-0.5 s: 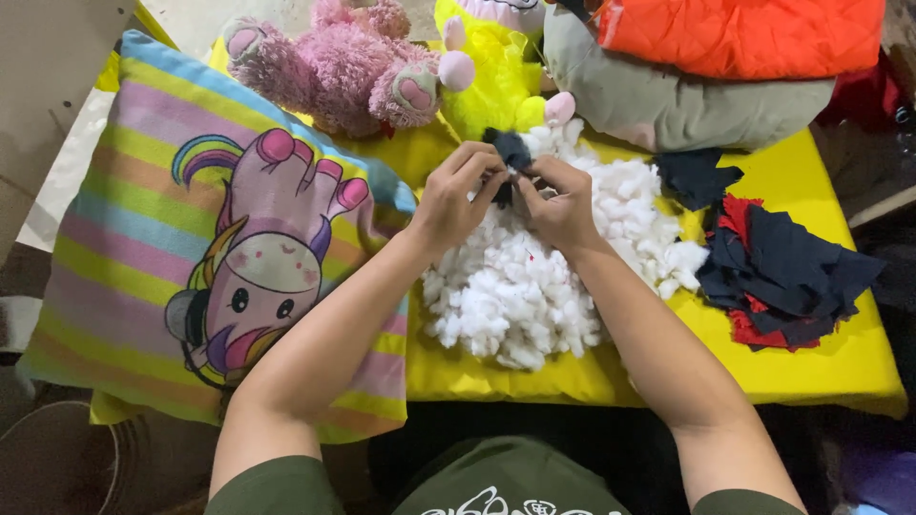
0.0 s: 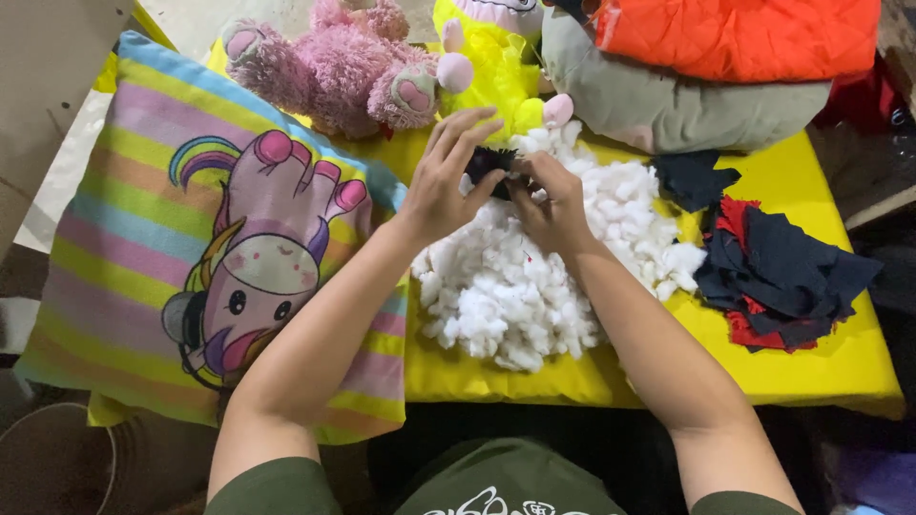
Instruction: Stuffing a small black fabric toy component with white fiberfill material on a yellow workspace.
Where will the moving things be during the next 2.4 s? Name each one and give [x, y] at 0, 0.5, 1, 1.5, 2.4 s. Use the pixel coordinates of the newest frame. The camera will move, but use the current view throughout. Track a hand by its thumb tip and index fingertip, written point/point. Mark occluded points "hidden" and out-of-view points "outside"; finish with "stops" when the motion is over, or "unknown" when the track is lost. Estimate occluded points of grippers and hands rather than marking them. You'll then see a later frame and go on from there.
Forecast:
left hand: [500, 161]/[502, 123] [485, 158]/[485, 154] stops

